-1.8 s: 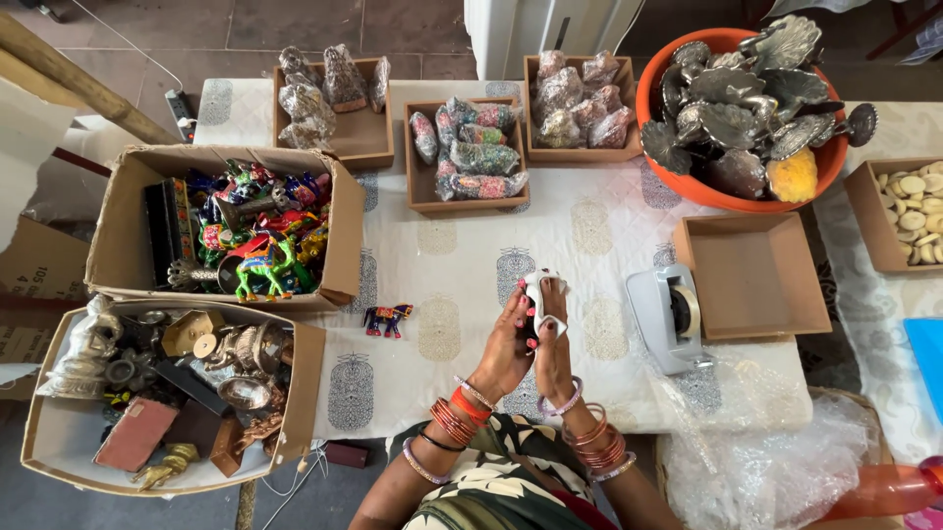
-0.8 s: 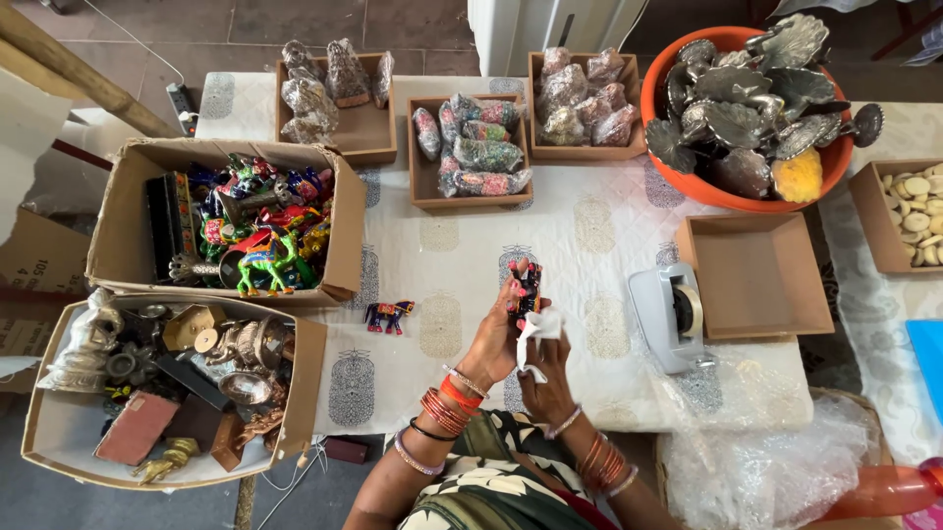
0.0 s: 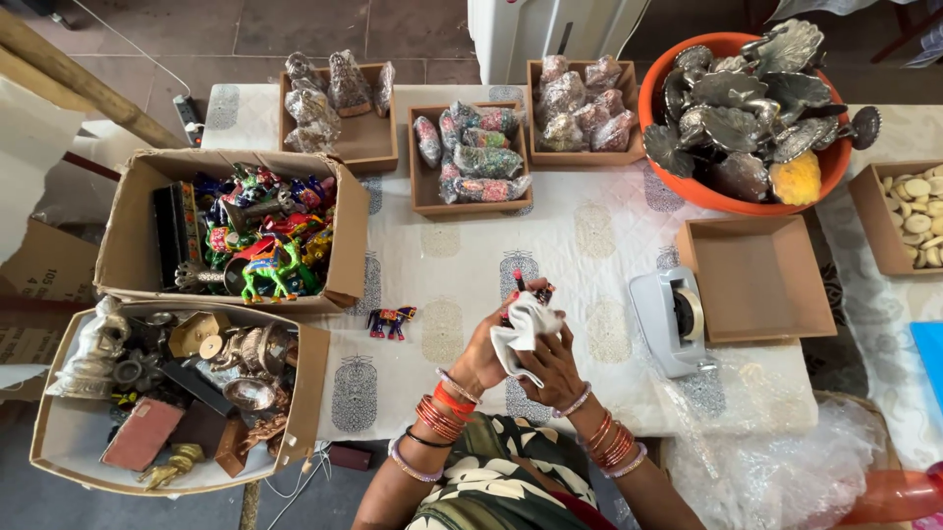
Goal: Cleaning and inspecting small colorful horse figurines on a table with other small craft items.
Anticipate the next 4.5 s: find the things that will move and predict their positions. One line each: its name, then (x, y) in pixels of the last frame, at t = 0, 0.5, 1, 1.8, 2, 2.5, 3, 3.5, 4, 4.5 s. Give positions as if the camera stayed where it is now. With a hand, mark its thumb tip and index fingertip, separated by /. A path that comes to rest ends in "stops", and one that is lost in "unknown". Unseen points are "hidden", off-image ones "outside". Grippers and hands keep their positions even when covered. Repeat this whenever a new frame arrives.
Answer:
black and pink painted horse figurine: (528, 294) (520, 305) (535, 321) (510, 309) (520, 321) (511, 309) (494, 306) (510, 320) (520, 317) (504, 327)
white wiping cloth: (523, 333) (523, 323) (553, 302) (534, 317) (551, 298) (535, 317) (515, 312) (532, 290) (544, 269) (536, 277)
left hand: (515, 297)/(545, 283) (500, 283)/(544, 283) (513, 294)/(538, 290) (501, 287)/(528, 286) (516, 300)/(539, 314) (491, 285)/(530, 279) (485, 290)/(509, 267) (502, 305)/(518, 276) (506, 306)/(525, 279) (486, 306)/(515, 288)
right hand: (516, 370)/(516, 335) (529, 359)/(520, 325) (553, 330)/(558, 289) (525, 352)/(532, 308) (536, 337)/(541, 297) (525, 352)/(531, 312) (515, 356)/(522, 314) (533, 313)/(543, 276) (553, 287)/(536, 276) (537, 290)/(547, 260)

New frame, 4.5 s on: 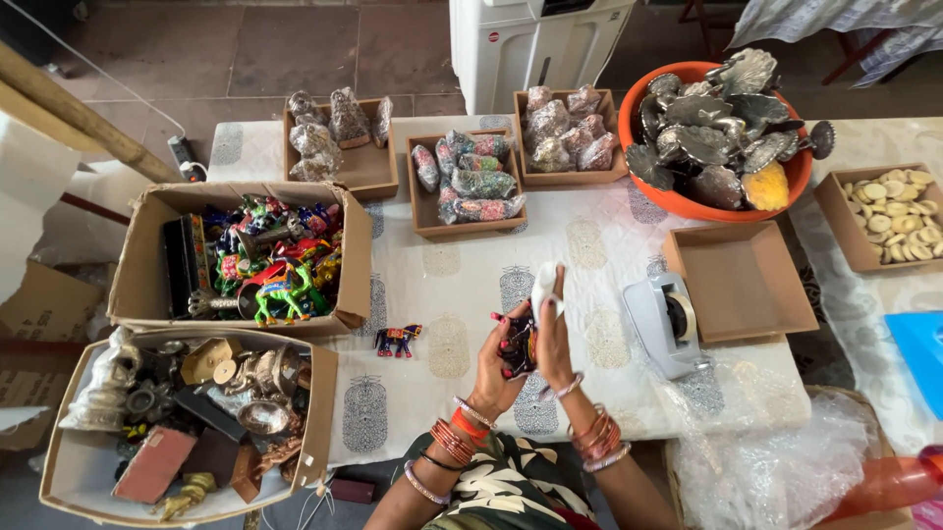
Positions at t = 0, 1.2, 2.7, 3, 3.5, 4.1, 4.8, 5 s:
black and pink painted horse figurine: (519, 339) (501, 354) (560, 341) (541, 349) (531, 319) (541, 326) (552, 334) (570, 342)
white wiping cloth: (545, 289) (530, 303) (580, 320) (565, 326) (542, 344) (557, 352) (568, 337) (591, 285)
left hand: (501, 318)/(526, 300) (480, 318)/(527, 318) (543, 320)/(566, 304) (526, 322)/(559, 313) (512, 314)/(540, 299) (521, 318)/(546, 304) (537, 319)/(564, 309) (544, 317)/(580, 311)
right hand: (548, 301)/(554, 273) (520, 322)/(542, 284) (581, 330)/(580, 295) (561, 337)/(568, 300) (540, 365)/(547, 319) (554, 376)/(560, 334) (568, 348)/(571, 311) (600, 284)/(598, 266)

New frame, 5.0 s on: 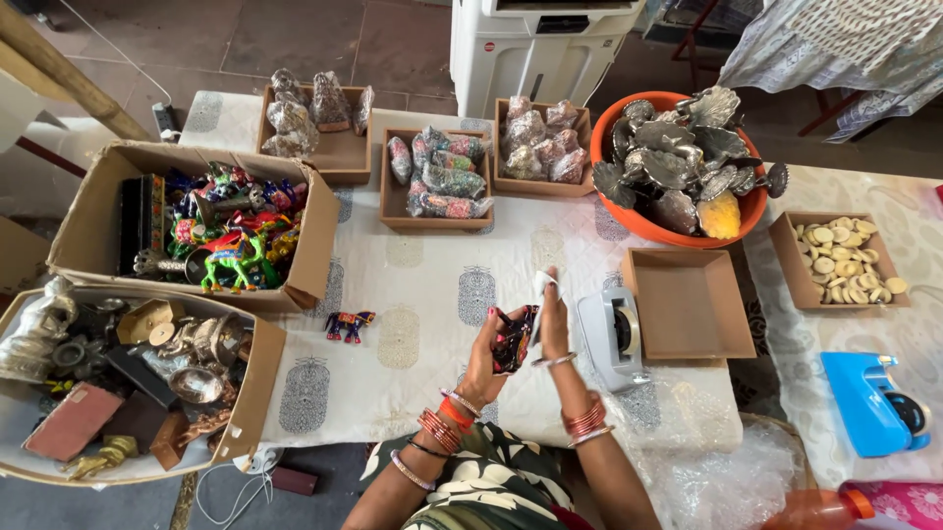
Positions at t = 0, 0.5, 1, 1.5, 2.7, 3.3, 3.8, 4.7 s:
black and pink painted horse figurine: (513, 339) (499, 323) (502, 336) (493, 319) (524, 323) (518, 324) (512, 322) (509, 335)
white wiping cloth: (544, 289) (538, 308) (532, 302) (503, 339) (536, 331) (527, 340) (525, 330) (530, 325)
left hand: (490, 310)/(527, 310) (478, 304)/(501, 296) (492, 311)/(512, 306) (479, 304)/(501, 296) (505, 309)/(496, 295) (502, 308)/(508, 308) (495, 304)/(500, 308) (503, 320)/(503, 318)
right hand: (551, 288)/(553, 272) (563, 301)/(538, 286) (521, 324)/(526, 289) (496, 364)/(501, 325) (554, 321)/(538, 292) (541, 334)/(518, 318) (537, 336)/(512, 326) (529, 348)/(516, 332)

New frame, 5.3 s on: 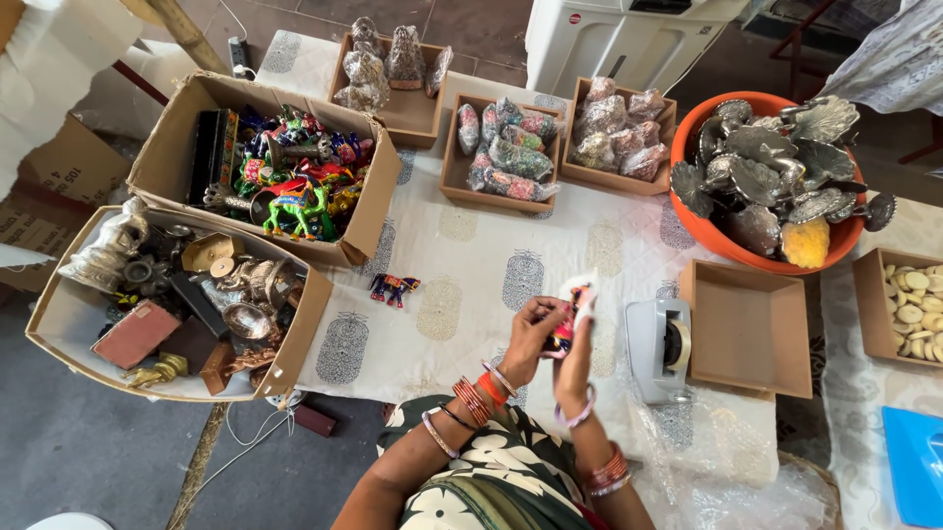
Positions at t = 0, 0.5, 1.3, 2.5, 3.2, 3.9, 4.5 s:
black and pink painted horse figurine: (563, 327) (561, 316) (576, 304) (538, 298) (571, 303) (568, 296) (561, 293)
white wiping cloth: (581, 296) (579, 310) (583, 283) (623, 322) (583, 298) (570, 327) (567, 321)
left hand: (562, 310)/(560, 304) (555, 300)/(556, 298) (567, 309)/(573, 299) (528, 290)/(549, 294) (568, 310)/(576, 295) (562, 304)/(561, 284) (554, 302)/(555, 284)
right hand: (586, 324)/(556, 312) (578, 324)/(554, 307) (588, 312)/(568, 302) (658, 329)/(630, 305) (582, 319)/(592, 294) (563, 334)/(563, 314) (560, 336)/(569, 304)

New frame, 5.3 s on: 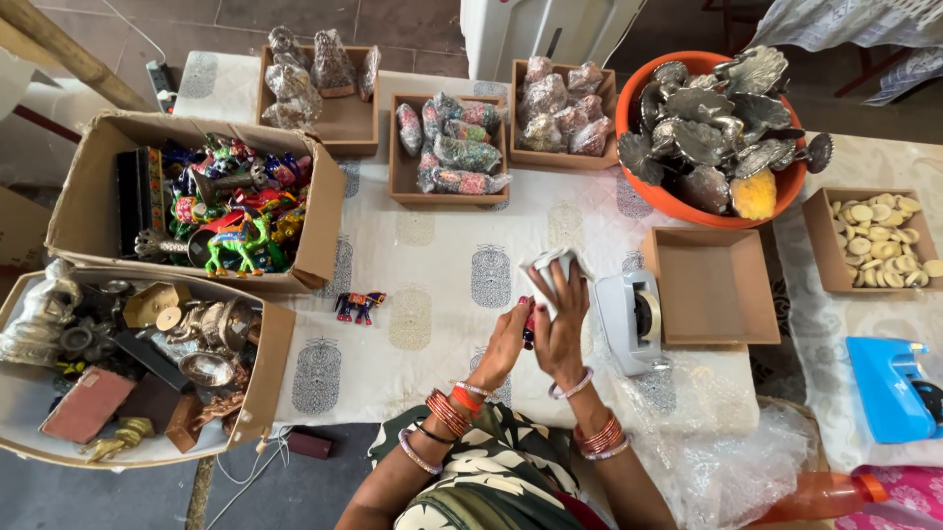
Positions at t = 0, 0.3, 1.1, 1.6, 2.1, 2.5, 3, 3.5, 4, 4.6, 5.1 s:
black and pink painted horse figurine: (528, 322) (520, 289) (509, 283) (503, 279) (518, 319) (523, 326) (512, 330) (520, 331) (531, 305) (509, 298) (500, 290)
white wiping cloth: (553, 271) (512, 314) (527, 293) (516, 320) (530, 280) (554, 284) (535, 302) (548, 276) (545, 287) (545, 282) (527, 295)
left hand: (522, 300)/(537, 316) (499, 297)/(522, 303) (503, 293)/(511, 297) (481, 286)/(496, 275) (515, 294)/(524, 292) (526, 302)/(529, 301) (517, 303)/(520, 309) (524, 305)/(530, 310) (522, 300)/(525, 300) (501, 289)/(510, 292) (488, 285)/(502, 280)
right hand: (538, 306)/(535, 269) (512, 343)/(510, 306) (524, 326)/(525, 286) (515, 355)/(508, 318) (541, 324)/(537, 283) (543, 317)/(548, 277) (522, 340)/(537, 299) (547, 306)/(543, 274) (537, 306)/(545, 275) (520, 313)/(531, 275) (506, 334)/(519, 294)

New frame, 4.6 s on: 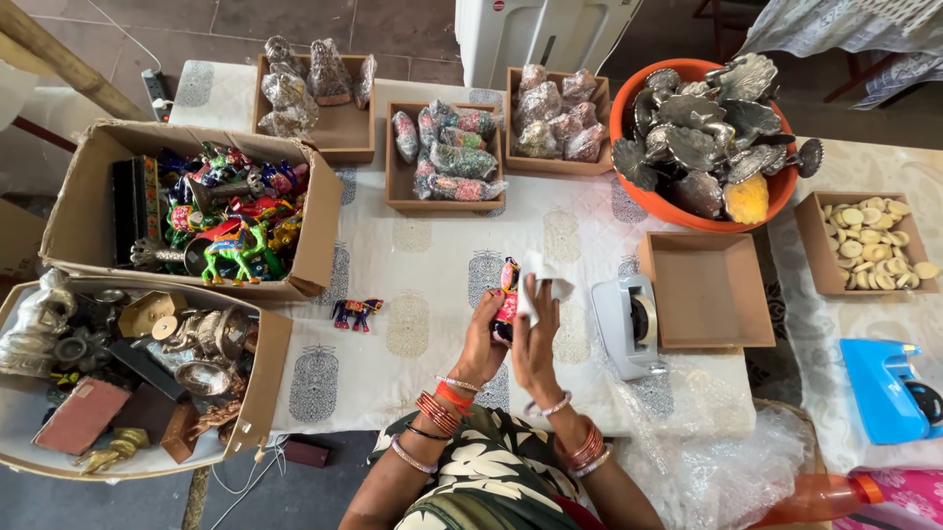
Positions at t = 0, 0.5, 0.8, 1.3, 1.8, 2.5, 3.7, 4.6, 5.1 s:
white wiping cloth: (541, 286) (523, 299) (521, 298) (521, 286) (543, 278) (530, 291) (512, 314) (524, 325) (514, 325)
left hand: (497, 293)/(506, 296) (484, 289)/(498, 284) (486, 292)/(499, 285) (494, 296)/(503, 295) (497, 294)/(506, 294) (477, 288)/(499, 277) (501, 294)/(500, 280) (518, 306)/(515, 290) (511, 300)/(499, 287)
right hand: (516, 316)/(527, 279) (502, 338)/(515, 297) (501, 340)/(514, 300) (510, 315)/(519, 276) (519, 311)/(529, 273) (512, 329)/(522, 287) (519, 330)/(529, 289) (528, 334)/(537, 292) (508, 342)/(517, 297)

